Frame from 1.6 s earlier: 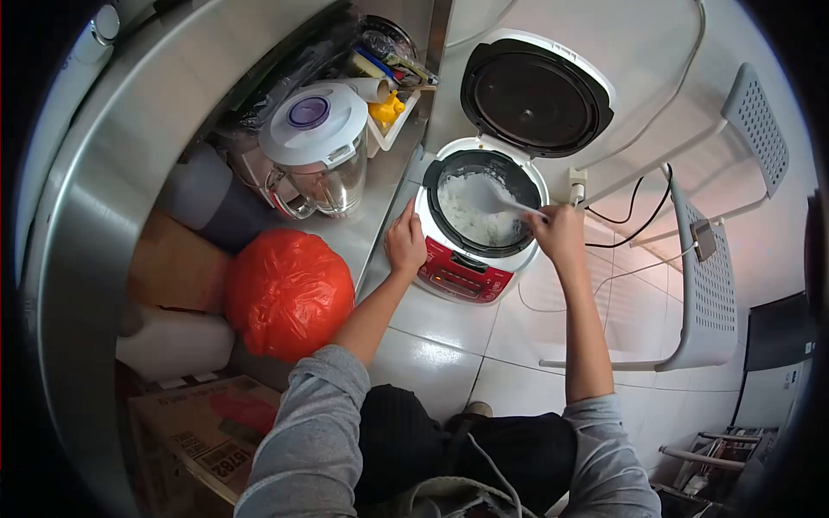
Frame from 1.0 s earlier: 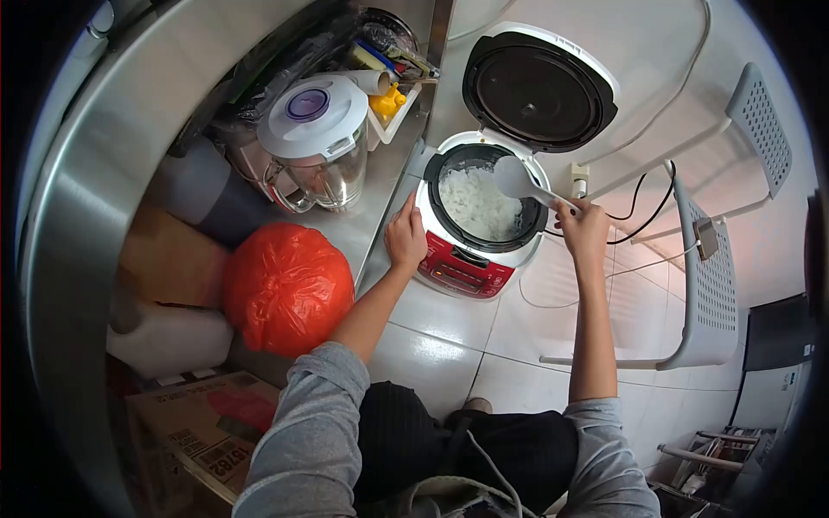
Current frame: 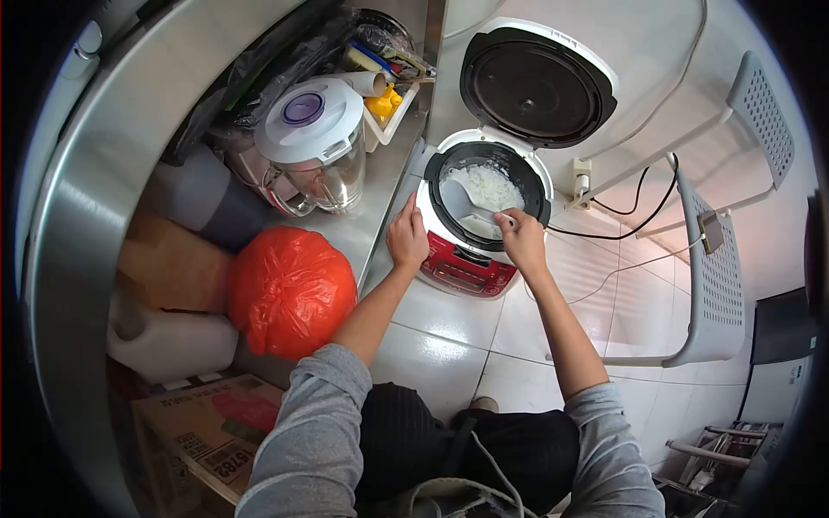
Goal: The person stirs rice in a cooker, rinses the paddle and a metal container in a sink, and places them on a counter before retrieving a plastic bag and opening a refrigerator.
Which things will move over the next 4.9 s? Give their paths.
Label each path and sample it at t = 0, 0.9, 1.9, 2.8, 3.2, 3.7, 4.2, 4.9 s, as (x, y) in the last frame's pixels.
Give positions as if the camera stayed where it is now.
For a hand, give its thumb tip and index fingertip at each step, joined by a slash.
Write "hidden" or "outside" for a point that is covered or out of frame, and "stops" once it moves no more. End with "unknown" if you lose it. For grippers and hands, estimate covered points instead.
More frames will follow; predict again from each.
white plastic rice paddle: (469, 207) (487, 212) (502, 199) (580, 268) (560, 333) (563, 328) (561, 323) (522, 272)
left hand: (416, 210)/(413, 192) (416, 210)/(416, 193) (418, 208)/(411, 195) (553, 302)/(549, 307) (529, 337)/(513, 343) (530, 333)/(512, 338) (525, 332)/(503, 334) (494, 287)/(492, 285)
right hand: (500, 214)/(502, 217) (519, 223)/(519, 225) (543, 228)/(543, 243) (627, 315)/(628, 310) (617, 332)/(639, 316) (618, 319)/(629, 315) (650, 304)/(639, 302) unknown

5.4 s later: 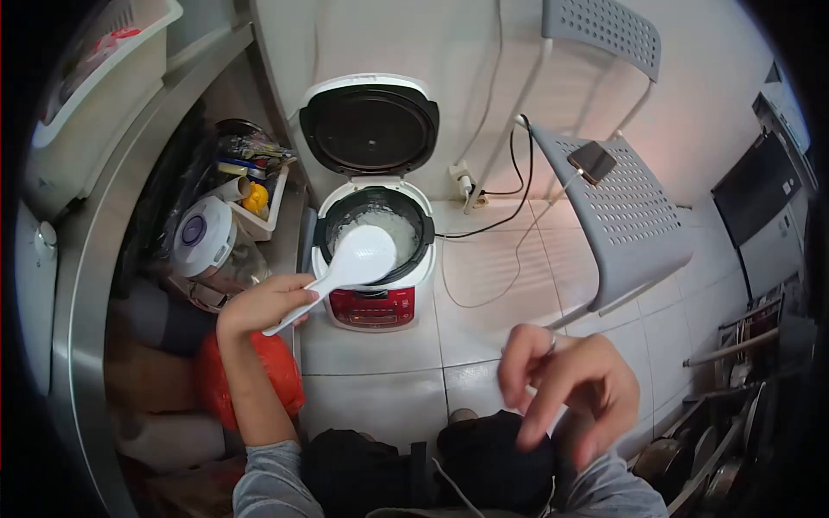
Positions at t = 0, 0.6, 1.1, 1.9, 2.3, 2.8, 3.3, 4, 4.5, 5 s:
white plastic rice paddle: (339, 273) (274, 261) (460, 369) (482, 343) (520, 326) (523, 326) (489, 269) (449, 206) (372, 196) (360, 169)
red and white rice cooker lid: (369, 126) (369, 126) (369, 126) (372, 124) (366, 146) (371, 228) (373, 236) stops
left hand: (314, 295)/(317, 305) (265, 273)/(265, 289) (444, 371)/(437, 381) (310, 94)/(306, 84) (292, 144)/(297, 137) (328, 257)/(313, 242) (335, 271)/(319, 249) (337, 273)/(319, 246) (336, 273)/(316, 244) (355, 275)/(334, 234)
right hand: (579, 458)/(525, 427) (530, 378)/(519, 350) (447, 409)/(463, 350) (532, 342)/(480, 345) (570, 339)/(521, 323) (576, 339)/(526, 322) unknown

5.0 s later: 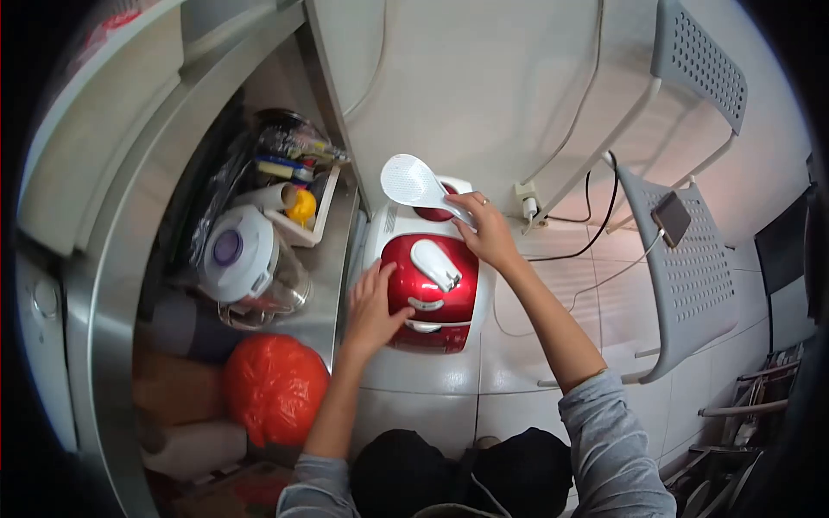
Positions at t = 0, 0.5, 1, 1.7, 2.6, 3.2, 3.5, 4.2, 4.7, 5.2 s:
white plastic rice paddle: (429, 193) (548, 306) hidden hidden hidden hidden hidden hidden (782, 130) (764, 107)
left hand: (410, 310)/(392, 263) (453, 293)/(455, 252) (435, 482)/(423, 428) (751, 420)/(717, 435) (808, 244)/(804, 246) (778, 211)/(775, 216) (780, 207)/(777, 206) unknown
right hand: (459, 221)/(452, 200) (564, 356)/(575, 331) unknown

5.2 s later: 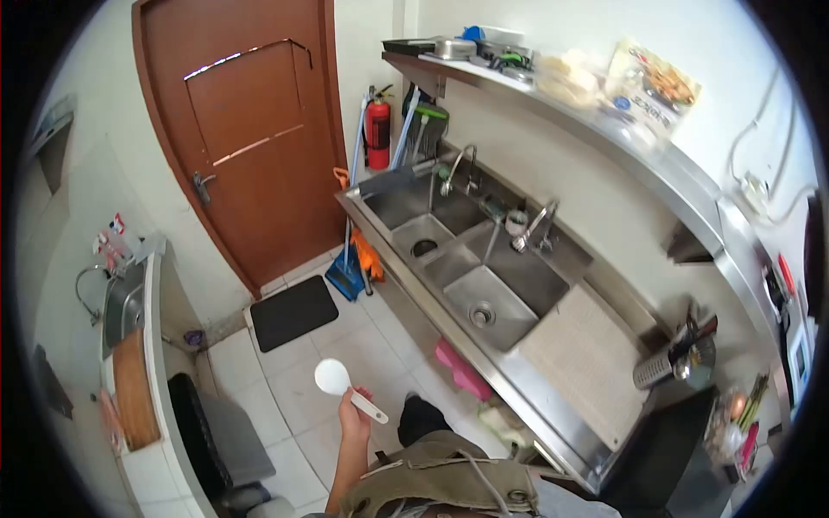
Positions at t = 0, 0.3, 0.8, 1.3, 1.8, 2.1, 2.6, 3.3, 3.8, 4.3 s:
white plastic rice paddle: (347, 388) (320, 270) (345, 184) (360, 151) (378, 145) (376, 145) (348, 150) (310, 169) (325, 165) (374, 106)
left hand: (348, 387)/(357, 387) (323, 273)/(331, 274) (348, 187)/(353, 190) (362, 154)/(365, 158) (376, 146)/(381, 151) (374, 146)/(380, 152) (346, 151)/(353, 157) (307, 170)/(316, 175) (323, 168)/(331, 172) (377, 109)/(383, 113)
right hand: (505, 469)/(499, 473) (466, 340)/(464, 345) (447, 102)/(445, 98) (435, 53)/(436, 50) (434, 55)/(436, 53) (439, 56)/(436, 53) (440, 46)/(434, 42) stops

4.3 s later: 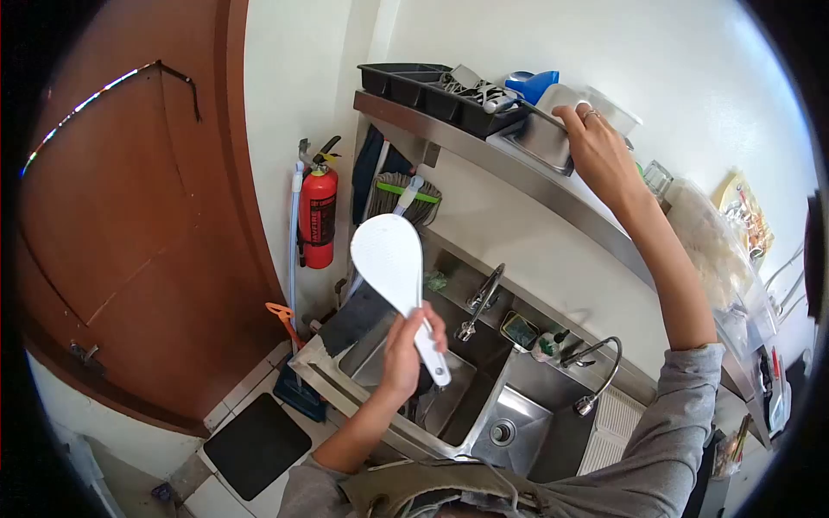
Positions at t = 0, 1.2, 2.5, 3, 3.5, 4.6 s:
white plastic rice paddle: (400, 291) (376, 372) outside hidden hidden hidden
small rectangular steel container: (557, 114) (389, 292) hidden hidden hidden hidden
left hand: (416, 309)/(431, 317) (384, 393)/(406, 392) unknown
right hand: (582, 137)/(573, 128) (435, 336)/(439, 334) outside unknown

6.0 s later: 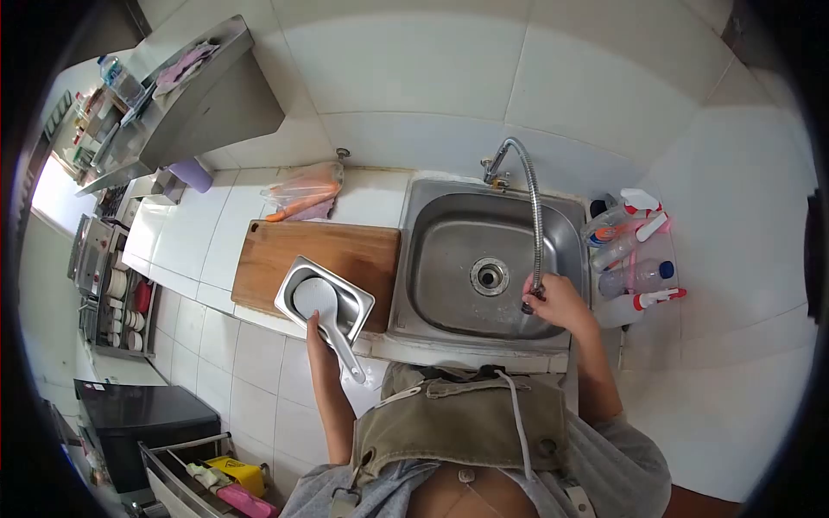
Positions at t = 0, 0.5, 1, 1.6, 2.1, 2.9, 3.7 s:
white plastic rice paddle: (326, 321) (356, 289) (460, 307) (485, 290) stops
small rectangular steel container: (325, 300) (359, 270) (475, 298) (487, 275) stops
flexible chrome faucet spout: (535, 207) (511, 197) (530, 198) stops
left hand: (313, 312)/(330, 309) (347, 277)/(361, 278) (467, 296)/(462, 310) (486, 279)/(484, 291) (480, 275)/(477, 280) (476, 275)/(470, 286) (476, 277)/(473, 286)
right hand: (530, 298)/(532, 293) (474, 285)/(479, 278) (514, 285)/(517, 276) (502, 278)/(503, 273) (500, 280)/(502, 272) (519, 297)/(529, 276) (512, 299)/(520, 278)

